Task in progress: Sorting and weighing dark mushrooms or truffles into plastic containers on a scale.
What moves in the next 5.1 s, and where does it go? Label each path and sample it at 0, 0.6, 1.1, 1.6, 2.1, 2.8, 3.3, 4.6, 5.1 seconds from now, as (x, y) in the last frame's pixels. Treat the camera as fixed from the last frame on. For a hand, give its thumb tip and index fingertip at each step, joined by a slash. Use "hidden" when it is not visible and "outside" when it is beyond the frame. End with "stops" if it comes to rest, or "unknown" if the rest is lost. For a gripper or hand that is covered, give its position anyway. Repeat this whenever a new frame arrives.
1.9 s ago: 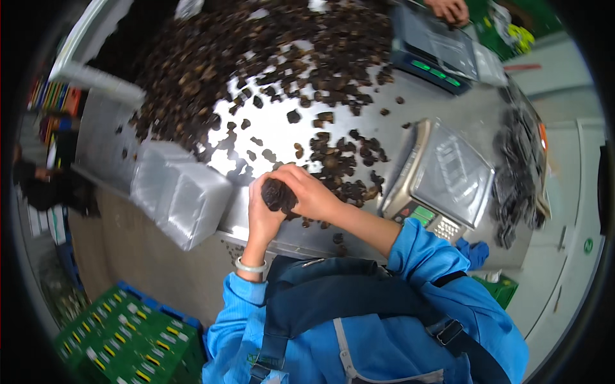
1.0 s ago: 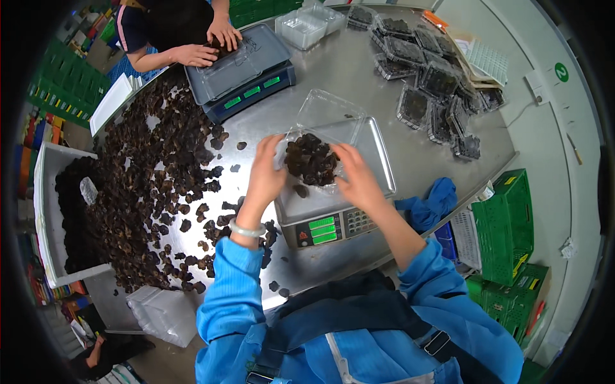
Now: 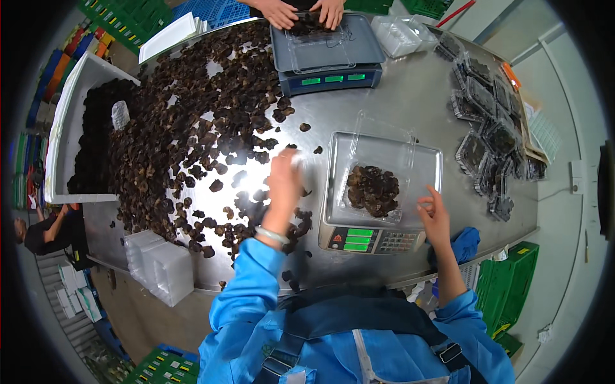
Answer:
clear plastic clamshell container: (377, 173) (377, 173) (377, 173) (377, 173) (377, 173) (370, 180) (362, 186) (456, 217) (456, 217)
clear plastic clamshell container: hidden hidden hidden hidden hidden hidden hidden (163, 268) (145, 232)
handful of dark mushrooms: (373, 190) (373, 190) (373, 190) (373, 190) (373, 190) (373, 190) (369, 189) (456, 218) (456, 218)
dark mushroom piece: hidden hidden (263, 189) (278, 179) (374, 176) hidden hidden hidden hidden
left hand: (299, 167)/(296, 154) (345, 177)/(348, 169) (262, 194)/(263, 181) (282, 183)/(279, 175) (369, 186)/(372, 176) (343, 130)/(356, 135) (324, 198)/(323, 190) (172, 293)/(170, 289) (177, 288)/(172, 283)
right hand: (418, 208)/(428, 185) (410, 211)/(415, 190) (412, 236)/(412, 222) (403, 236)/(402, 226) (409, 236)/(407, 226) (373, 211)/(376, 194) (386, 215)/(386, 207) (344, 240)/(338, 230) (273, 283)/(253, 281)

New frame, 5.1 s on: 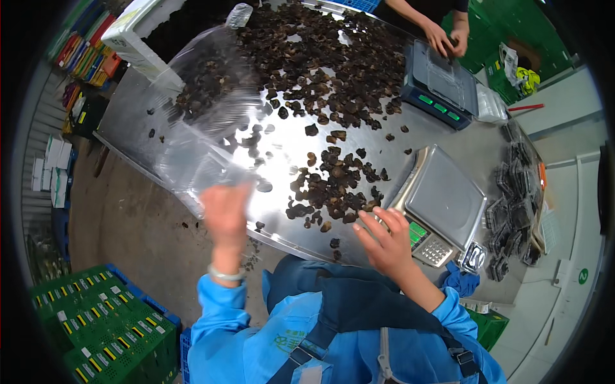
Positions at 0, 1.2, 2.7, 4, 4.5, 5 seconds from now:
clear plastic clamshell container: (209, 130) (454, 193) stops
handful of dark mushrooms: hidden (313, 185) (287, 173) (454, 193) (445, 202) (445, 202)
left hand: (242, 198)/(245, 189) (284, 185)/(291, 166) (271, 202)/(256, 162) (437, 198)/(460, 177) (436, 185)/(446, 167) (398, 178)/(400, 163)
right hand: (367, 233)/(357, 222) (341, 181)/(338, 160) (304, 175)/(292, 135) (443, 202)/(465, 190) (447, 228)/(460, 220) (453, 231)/(457, 221)

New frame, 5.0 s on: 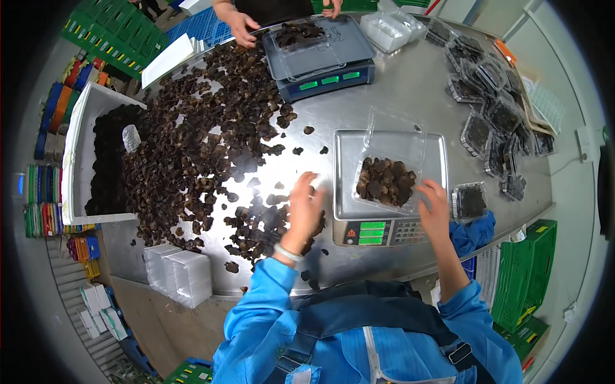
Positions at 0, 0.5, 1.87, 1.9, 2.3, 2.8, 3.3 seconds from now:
clear plastic clamshell container: (389, 165) (389, 165) (386, 179) (388, 180) (377, 184) (456, 250) (458, 189)
handful of dark mushrooms: (385, 181) (385, 181) (385, 181) (391, 185) (377, 183) (456, 254) (460, 191)
left hand: (322, 190)/(314, 175) (250, 153)/(245, 148) (355, 149)/(359, 139) (357, 161)/(360, 147) (337, 194)/(335, 187) (437, 252)/(449, 249) (465, 183)/(456, 177)
right hand: (419, 203)/(418, 190) (431, 204)/(429, 196) (409, 207)/(418, 190) (417, 208)/(425, 194) (399, 206)/(402, 199) (438, 288)/(440, 289) (491, 257)/(487, 255)

